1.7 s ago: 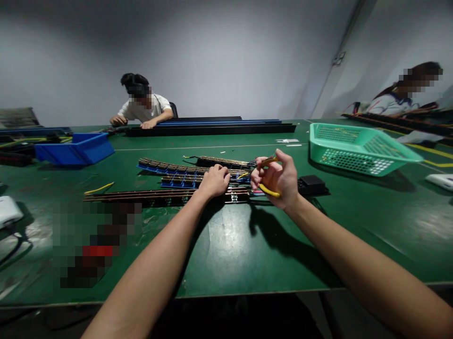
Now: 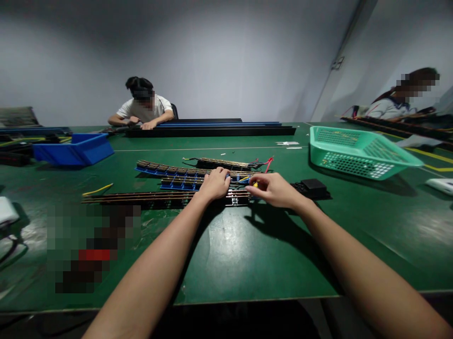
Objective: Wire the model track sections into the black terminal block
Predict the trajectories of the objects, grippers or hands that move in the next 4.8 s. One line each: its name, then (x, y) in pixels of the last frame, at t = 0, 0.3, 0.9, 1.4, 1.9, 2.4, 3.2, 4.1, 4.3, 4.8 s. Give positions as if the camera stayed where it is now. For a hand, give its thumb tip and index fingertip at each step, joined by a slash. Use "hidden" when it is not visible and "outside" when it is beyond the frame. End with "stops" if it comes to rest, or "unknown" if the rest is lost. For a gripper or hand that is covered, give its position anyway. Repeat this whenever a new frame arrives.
yellow-handled pliers: (253, 184) (271, 164) (277, 157) (272, 160) (257, 177) (289, 161) (286, 211) (282, 214) (283, 214) (265, 207)
right hand: (247, 187)/(251, 188) (264, 157)/(260, 164) (271, 151)/(276, 146) (266, 151)/(268, 149) (251, 174)/(252, 175) (280, 160)/(281, 152) (274, 220)/(277, 204) (280, 196)/(282, 208) (286, 196)/(285, 207) (255, 221)/(252, 202)

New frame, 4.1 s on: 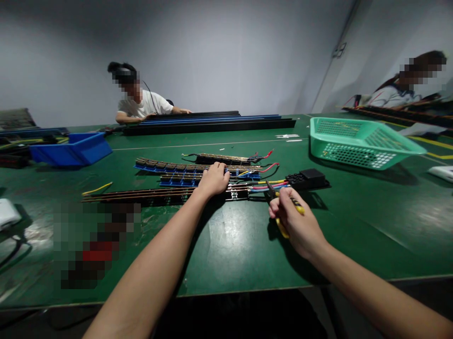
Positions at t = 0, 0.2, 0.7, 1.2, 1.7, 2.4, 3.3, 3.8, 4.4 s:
yellow-handled pliers: (281, 207) (282, 207) (263, 201) (245, 174) (257, 167) (254, 178) (266, 150) (267, 152) (259, 203)
right hand: (279, 189)/(281, 201) (285, 188)/(285, 200) (253, 214)/(250, 196) (238, 160)/(236, 169) (255, 154)/(248, 156) (248, 177)/(250, 179) (270, 129)/(265, 141) (267, 134)/(265, 143) (252, 216)/(249, 205)

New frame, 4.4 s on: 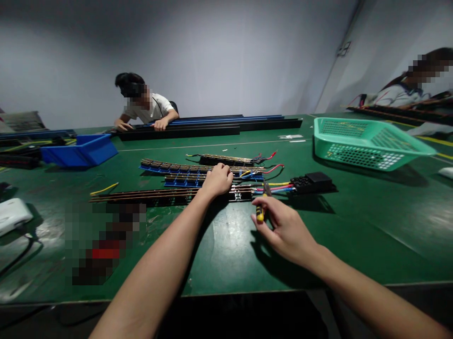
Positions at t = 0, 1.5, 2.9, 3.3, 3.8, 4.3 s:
yellow-handled pliers: (263, 204) (269, 207) (255, 169) (240, 193) (285, 159) (268, 168)
black terminal block: (313, 183) (312, 173) (321, 182) stops
right hand: (256, 217)/(253, 206) (264, 228)/(251, 218) (250, 153)/(246, 162) (231, 204)/(226, 193) (281, 150)/(277, 146) (260, 167)/(260, 168)

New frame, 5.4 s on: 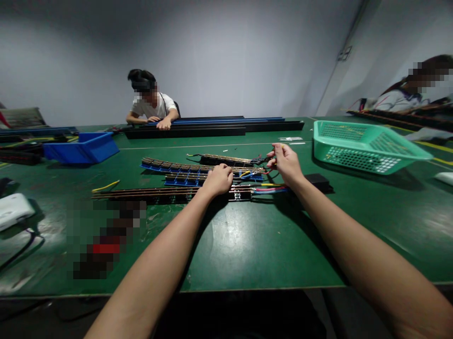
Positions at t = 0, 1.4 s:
yellow-handled pliers: (272, 157) (284, 154)
right hand: (274, 141)/(271, 147) (282, 148)/(280, 140)

